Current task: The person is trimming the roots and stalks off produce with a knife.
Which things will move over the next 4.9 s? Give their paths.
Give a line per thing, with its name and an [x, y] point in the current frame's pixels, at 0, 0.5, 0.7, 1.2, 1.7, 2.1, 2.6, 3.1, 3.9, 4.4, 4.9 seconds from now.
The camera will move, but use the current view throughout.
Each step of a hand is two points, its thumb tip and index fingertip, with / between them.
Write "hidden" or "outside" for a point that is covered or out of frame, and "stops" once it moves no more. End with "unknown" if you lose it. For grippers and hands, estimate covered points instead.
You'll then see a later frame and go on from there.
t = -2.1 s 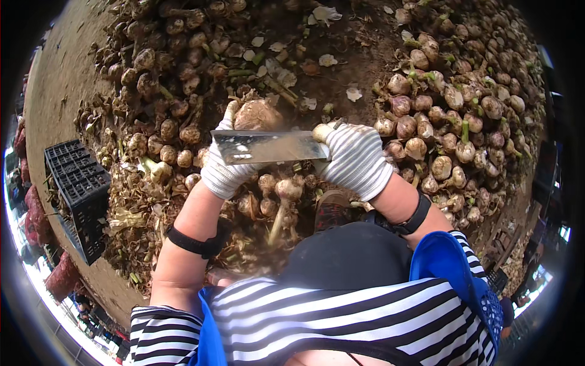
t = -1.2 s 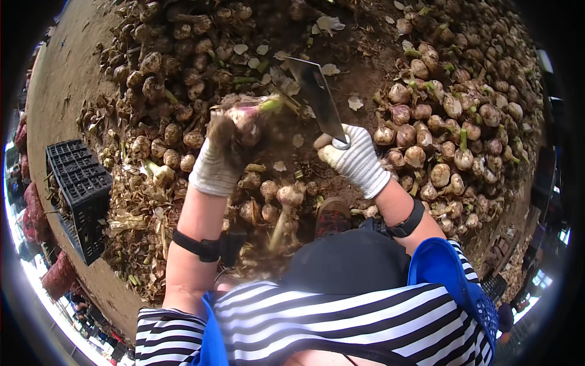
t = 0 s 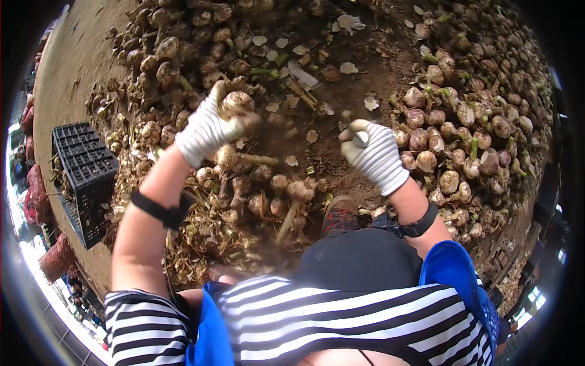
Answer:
steel cleaver knife: hidden [301, 141] [343, 111] [308, 119] [337, 133] [346, 105] [325, 120] [288, 145] [312, 117] [323, 109] [333, 101]
garlic bulb with dry stalk: [237, 106] [277, 126] [272, 121] [269, 146] [331, 101] hidden hidden hidden hidden hidden hidden
tan garlic bulb with stalk: [226, 157] [226, 157] [226, 157] [226, 157] [226, 157] [237, 144] [289, 105] [287, 121] [280, 155] [433, 151] [477, 199]
left hand: [252, 117]/[245, 92] [300, 152]/[301, 130] [296, 139]/[270, 90] [270, 137]/[285, 114] [280, 74]/[293, 45] [244, 147]/[221, 144] [285, 123]/[280, 93] [307, 138]/[304, 126] [275, 141]/[282, 121] [331, 139]/[326, 69] [217, 119]/[215, 115]
right hand: [345, 140]/[345, 138] [333, 143]/[334, 134] [366, 142]/[367, 137] [332, 154]/[330, 152] [340, 156]/[342, 151] [350, 143]/[351, 141] [355, 142]/[355, 134] [328, 143]/[333, 142] [335, 149]/[334, 149] [348, 143]/[350, 136] [344, 140]/[343, 137]

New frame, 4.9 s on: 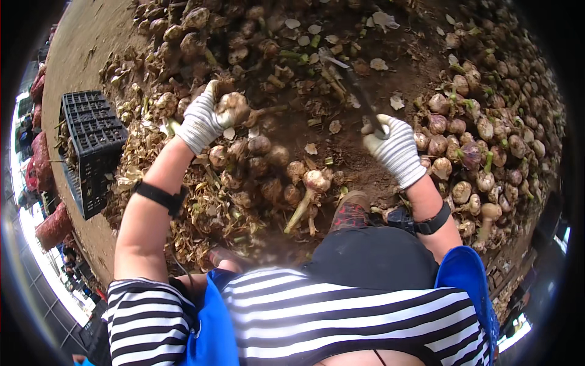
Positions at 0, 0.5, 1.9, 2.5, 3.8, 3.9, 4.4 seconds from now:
steel cleaver knife: [359, 94] [300, 135] [351, 101] [358, 101] [370, 107] [374, 98] [332, 112]
garlic bulb with thin stalk: [232, 107] [295, 109] [301, 111] [481, 84] hidden hidden hidden
pale garlic bulb: hidden hidden hidden hidden [300, 103] [293, 102] [287, 122]
left hand: [239, 97]/[236, 93] [299, 121]/[304, 98] [306, 101]/[312, 89] [269, 33]/[277, 26] [322, 124]/[299, 81] [312, 120]/[288, 80] [303, 115]/[303, 100]
right hand: [367, 134]/[365, 131] [350, 139]/[352, 132] [364, 150]/[364, 144] [372, 139]/[371, 137] [385, 143]/[386, 137] [382, 140]/[382, 136] [358, 145]/[357, 143]

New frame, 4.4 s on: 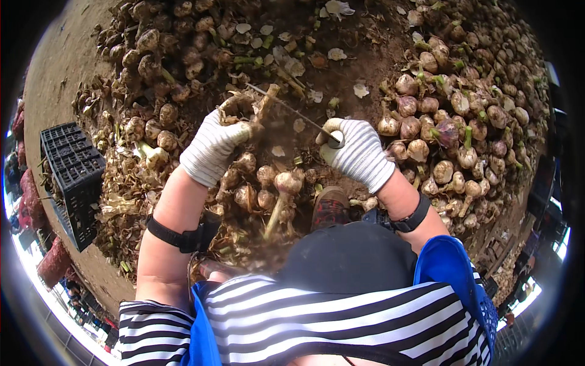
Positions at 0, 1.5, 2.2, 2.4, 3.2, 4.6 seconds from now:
steel cleaver knife: [292, 111] [318, 118] [288, 109] [291, 113] [337, 93] [323, 92]
large pinkish garlic bulb: hidden [281, 156] [249, 130] [255, 137] hidden hidden
left hand: [258, 120]/[259, 105] [243, 107]/[275, 111] [249, 136]/[258, 100] [249, 129]/[269, 114] [269, 146]/[246, 131] [266, 125]/[239, 86]
right hand: [323, 141]/[323, 139] [348, 140]/[348, 132] [323, 141]/[321, 140] [324, 144]/[322, 142] [347, 129]/[346, 127] [341, 136]/[340, 134]

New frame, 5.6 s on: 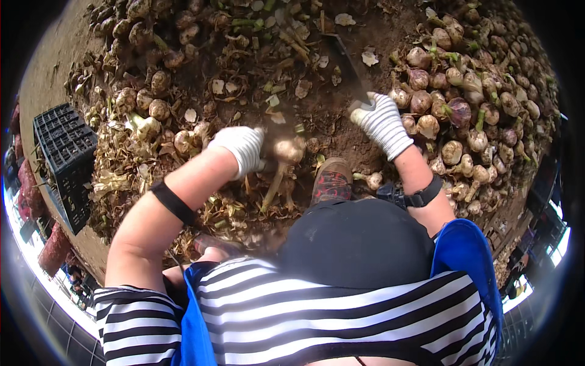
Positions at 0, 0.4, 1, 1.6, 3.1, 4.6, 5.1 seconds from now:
steel cleaver knife: [347, 70] [306, 106] [268, 116] [322, 69] [286, 109] hidden [348, 65]
small garlic bulb: [264, 125] [265, 76] [267, 86] [234, 66] hidden hidden hidden
garlic bulb with long thick stalk: [288, 150] [288, 150] [288, 150] [288, 150] [259, 75] [249, 76] [504, 161]
left hand: [264, 157]/[254, 135] [265, 103]/[256, 58] [262, 87]/[267, 79] [256, 82]/[242, 56] [249, 72]/[264, 66] [249, 64]/[256, 56] [250, 141]/[266, 131]
right hand: [352, 107]/[352, 105] [350, 121]/[348, 113] [316, 114]/[325, 109] [343, 114]/[341, 112] [337, 116]/[339, 107] [359, 122]/[357, 112] [356, 105]/[356, 102]

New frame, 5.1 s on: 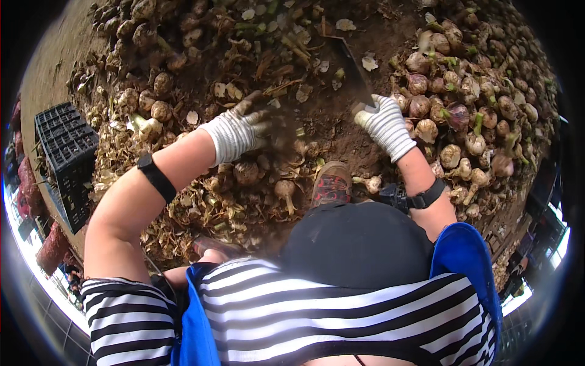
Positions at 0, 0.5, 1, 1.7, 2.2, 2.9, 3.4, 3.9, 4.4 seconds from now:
steel cleaver knife: [349, 70] [277, 115] [338, 88] [301, 83] [339, 72] [278, 97] [301, 92] [310, 74] hidden
tan garlic bulb: hidden [265, 84] [281, 148] [257, 99] [473, 82] hidden hidden hidden hidden
pale garlic bulb: hidden hidden hidden hidden hidden [248, 69] [262, 106] [238, 84] [243, 52]
left hand: [251, 143]/[267, 133] [259, 74]/[272, 69] [295, 107]/[280, 78] [267, 83]/[269, 72] [287, 45]/outside [264, 92]/[255, 52] [276, 106]/[279, 87] [249, 80]/[247, 59] [276, 69]/[268, 36]
right hand: [356, 110]/[356, 107] [331, 120]/[332, 109] [352, 109]/[357, 105] [330, 118]/[329, 117] [351, 109]/[350, 108] [329, 103]/[331, 98] [339, 109]/[341, 106] [331, 117]/[330, 113] [350, 124]/[349, 117]

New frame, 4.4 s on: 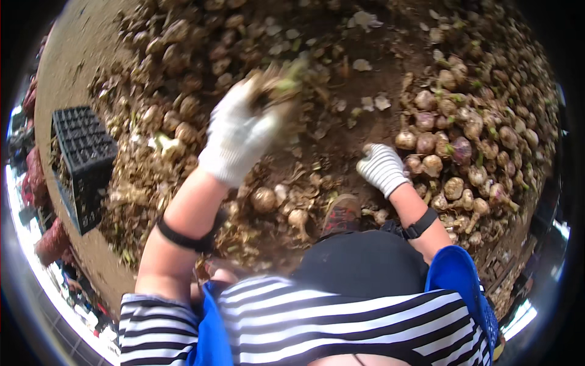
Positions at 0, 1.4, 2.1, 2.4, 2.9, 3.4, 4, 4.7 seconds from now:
steel cleaver knife: hidden [288, 140] [328, 107] [314, 116] [354, 124] [364, 108] [358, 107] [275, 137]
tan garlic bulb: hidden [275, 113] [254, 101] [276, 135] [450, 93] hidden hidden hidden
brownish garlic bulb: hidden hidden hidden hidden hidden hidden [202, 100] [273, 111]
left hand: [299, 112]/[293, 80] [277, 122]/[280, 106] [273, 128]/[260, 86] [288, 126]/[288, 109] [355, 62]/[341, 24] [233, 120]/[230, 98] [216, 103]/[186, 95] [255, 98]/[276, 93]
right hand: [360, 159]/[360, 151] [338, 148]/[339, 140] [350, 146]/[348, 146] [343, 151]/[344, 145] [362, 147]/[363, 139] [369, 142]/[369, 141] [364, 144]/[363, 141] [325, 141]/[329, 133]

